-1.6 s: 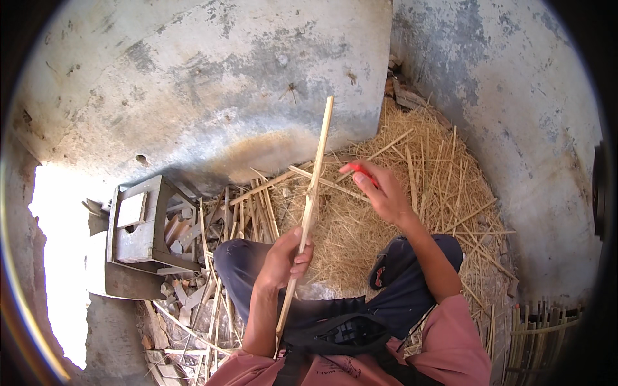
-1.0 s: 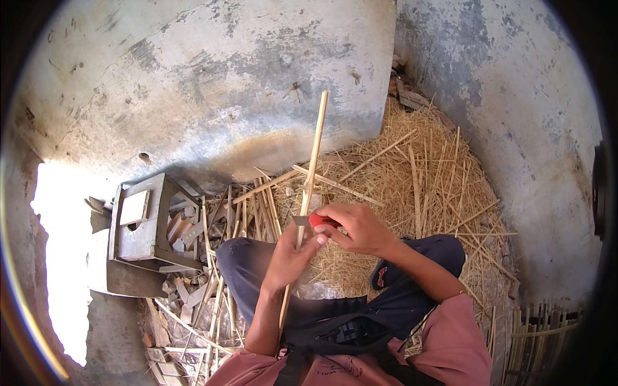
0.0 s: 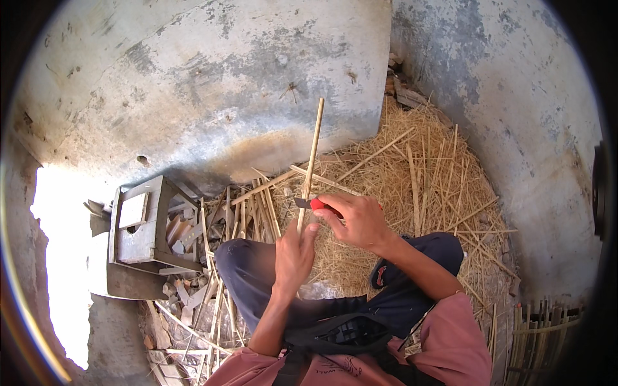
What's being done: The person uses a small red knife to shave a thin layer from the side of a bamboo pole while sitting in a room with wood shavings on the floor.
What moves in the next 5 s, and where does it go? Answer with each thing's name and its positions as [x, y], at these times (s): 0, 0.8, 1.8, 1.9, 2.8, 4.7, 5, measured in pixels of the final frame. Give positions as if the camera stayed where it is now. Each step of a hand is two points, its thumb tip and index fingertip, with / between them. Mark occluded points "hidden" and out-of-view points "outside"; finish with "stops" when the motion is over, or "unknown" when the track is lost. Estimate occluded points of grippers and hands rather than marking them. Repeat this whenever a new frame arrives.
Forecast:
small red knife: [319, 205] [319, 222] [322, 201] [323, 199] [324, 203] [353, 162] [332, 192]
left hand: [315, 223]/[306, 231] [319, 232]/[303, 235] [310, 228]/[301, 235] [309, 228]/[302, 235] [303, 226]/[306, 240] [315, 232]/[305, 236] [311, 229]/[300, 233]
right hand: [320, 209]/[320, 195] [317, 231]/[319, 216] [319, 208]/[322, 197] [321, 207]/[323, 196] [322, 211]/[325, 199] [347, 168]/[348, 164] [330, 198]/[331, 192]

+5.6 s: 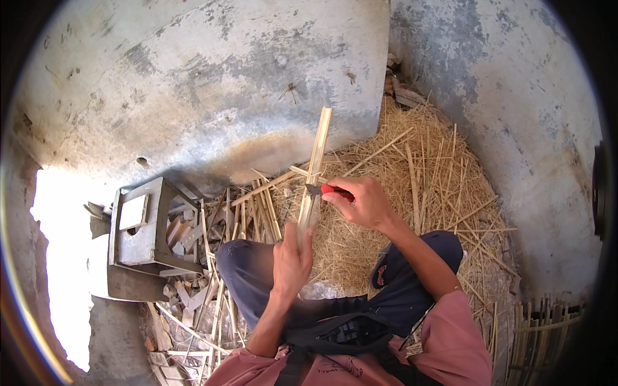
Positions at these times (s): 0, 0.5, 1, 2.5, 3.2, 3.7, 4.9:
long split bamboo strip: [302, 226] [306, 236] [289, 250] [350, 210] [316, 157] [327, 157] [321, 158]
small red knife: [329, 190] [346, 161] [395, 136] [448, 144] [377, 152] [318, 226] [315, 227]
left hand: [309, 231]/[300, 236] [312, 244]/[302, 244] [296, 260]/[286, 264] [283, 294]/[280, 281] [284, 243]/[289, 249] [311, 254]/[297, 257] [314, 246]/[311, 243]
right hand: [325, 198]/[328, 188] [341, 164]/[343, 158] [386, 136]/[389, 141] [444, 118]/[439, 122] [373, 160]/[370, 157] [314, 236]/[318, 223] [315, 238]/[319, 227]

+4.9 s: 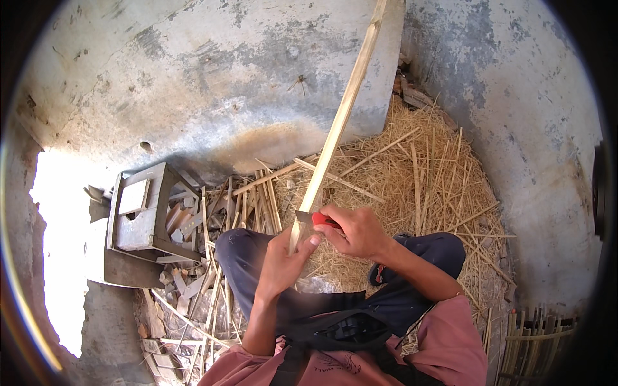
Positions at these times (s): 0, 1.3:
long split bamboo strip: [329, 150] [338, 173]
small red knife: [320, 219] [373, 149]
left hand: [318, 238]/[315, 236] [302, 261]/[298, 270]
right hand: [319, 230]/[324, 220] [366, 156]/[367, 154]

